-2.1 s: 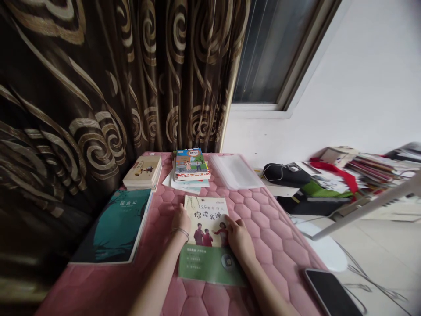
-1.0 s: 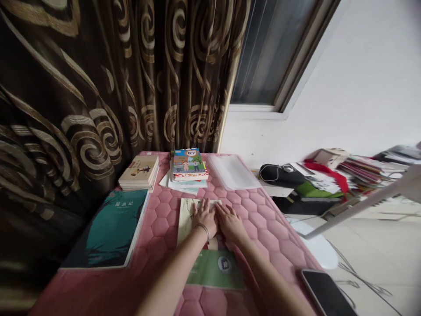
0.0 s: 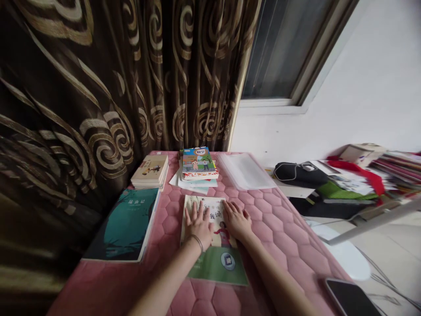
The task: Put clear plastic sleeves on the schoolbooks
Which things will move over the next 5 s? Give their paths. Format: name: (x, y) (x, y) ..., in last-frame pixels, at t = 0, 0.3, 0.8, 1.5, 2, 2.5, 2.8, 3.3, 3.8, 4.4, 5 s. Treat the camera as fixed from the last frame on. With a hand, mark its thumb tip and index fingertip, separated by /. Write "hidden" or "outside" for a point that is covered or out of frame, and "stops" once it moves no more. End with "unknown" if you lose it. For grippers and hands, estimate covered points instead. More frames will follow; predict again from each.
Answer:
cream and green schoolbook: (213, 239) (212, 240) (210, 237) (208, 237) (208, 234) (207, 233) (207, 234) (207, 233) (210, 235) (209, 238) (208, 234)
clear plastic sleeve: (213, 239) (212, 240) (210, 237) (208, 237) (208, 234) (207, 233) (207, 234) (207, 233) (210, 235) (209, 238) (208, 234)
left hand: (212, 222)/(209, 207) (216, 225)/(212, 208) (197, 207)/(193, 196) (198, 266)/(198, 241) (188, 260)/(191, 238) (224, 278)/(226, 248) (185, 269)/(190, 244) outside/(244, 280) (212, 293)/(212, 259) (183, 297)/(187, 263) (182, 216)/(183, 215)
right hand: (226, 210)/(223, 200) (227, 215)/(222, 203) (223, 213)/(222, 202) (213, 224)/(213, 210) (219, 264)/(218, 240) (227, 268)/(222, 245) (225, 267)/(222, 243) (221, 235)/(212, 218) (214, 212)/(207, 200) (185, 209)/(180, 198) (233, 228)/(233, 225)

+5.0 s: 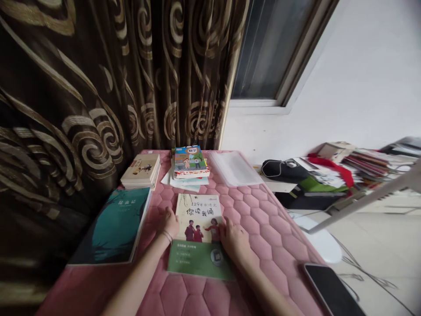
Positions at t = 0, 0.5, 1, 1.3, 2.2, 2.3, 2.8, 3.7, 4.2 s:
cream and green schoolbook: (200, 232) (201, 231) (200, 228) (203, 223) (203, 236) stops
clear plastic sleeve: (200, 232) (202, 231) (200, 228) (203, 223) (203, 236) (204, 237) (204, 237) (204, 229) (202, 181)
left hand: (174, 215)/(175, 214) (182, 210)/(180, 212) (182, 209)/(178, 210) (182, 205)/(179, 208) (176, 218)/(177, 206) (182, 220)/(187, 210) (183, 235)/(188, 219) (161, 237)/(169, 228) (173, 237)/(174, 220)
right hand: (224, 225)/(224, 221) (225, 225)/(222, 225) (219, 219)/(224, 214) (221, 217)/(215, 220) (216, 266)/(200, 252) (216, 267)/(201, 253) (234, 274)/(219, 260) (255, 247)/(244, 247) (229, 168)/(227, 170)

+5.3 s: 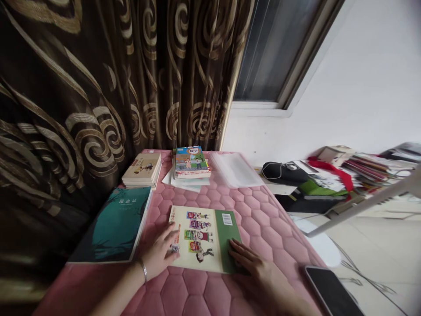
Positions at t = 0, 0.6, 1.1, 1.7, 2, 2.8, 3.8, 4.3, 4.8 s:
left hand: (174, 251)/(181, 234) (167, 262)/(179, 242) (170, 259)/(181, 250) (177, 243)/(183, 242) (177, 229)/(178, 235) (179, 229)/(179, 218) (198, 268)/(203, 254) (174, 205)/(170, 206) (179, 182)/(178, 182)
right hand: (237, 275)/(228, 251) (240, 275)/(227, 256) (242, 269)/(232, 268) (246, 239)/(241, 241) (239, 231)/(234, 229) (224, 222)/(226, 230) (208, 221)/(194, 211) (189, 217)/(189, 204) (191, 216)/(194, 201)

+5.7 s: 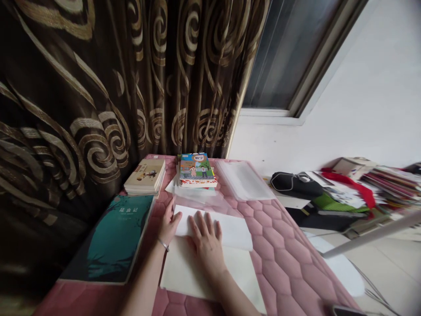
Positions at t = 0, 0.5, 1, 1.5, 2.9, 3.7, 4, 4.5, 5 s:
clear plastic sleeve: (208, 201) (204, 203) (206, 202) (206, 209) (209, 198) stops
left hand: (182, 211)/(175, 196) (180, 211)/(173, 201) (179, 210)/(173, 202) (176, 218)/(172, 207) (180, 211)/(172, 201) stops
right hand: (193, 235)/(189, 217) (229, 216)/(238, 211) (237, 216)/(239, 213) (235, 222)/(236, 214) (243, 215)/(246, 224) (242, 219)/(246, 226) stops

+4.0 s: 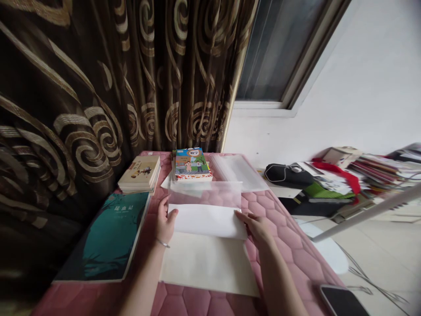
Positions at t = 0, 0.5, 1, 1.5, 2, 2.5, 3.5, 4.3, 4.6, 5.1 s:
clear plastic sleeve: (206, 194) (206, 195) (206, 195) (206, 195) (206, 194) (206, 193) (204, 206) (207, 199) stops
left hand: (176, 208)/(169, 197) (176, 208)/(169, 197) (176, 208)/(169, 197) (176, 208)/(169, 197) (176, 207)/(169, 197) (174, 207)/(167, 202) (171, 210)/(171, 217) (172, 205)/(171, 211) stops
right hand: (236, 211)/(242, 220) (235, 212)/(243, 218) (236, 213)/(241, 217) (237, 210)/(244, 219) (239, 208)/(242, 218) (235, 210)/(237, 217) (234, 212)/(237, 225) (240, 206)/(238, 212) (239, 206)/(239, 215) (236, 209)/(238, 219)

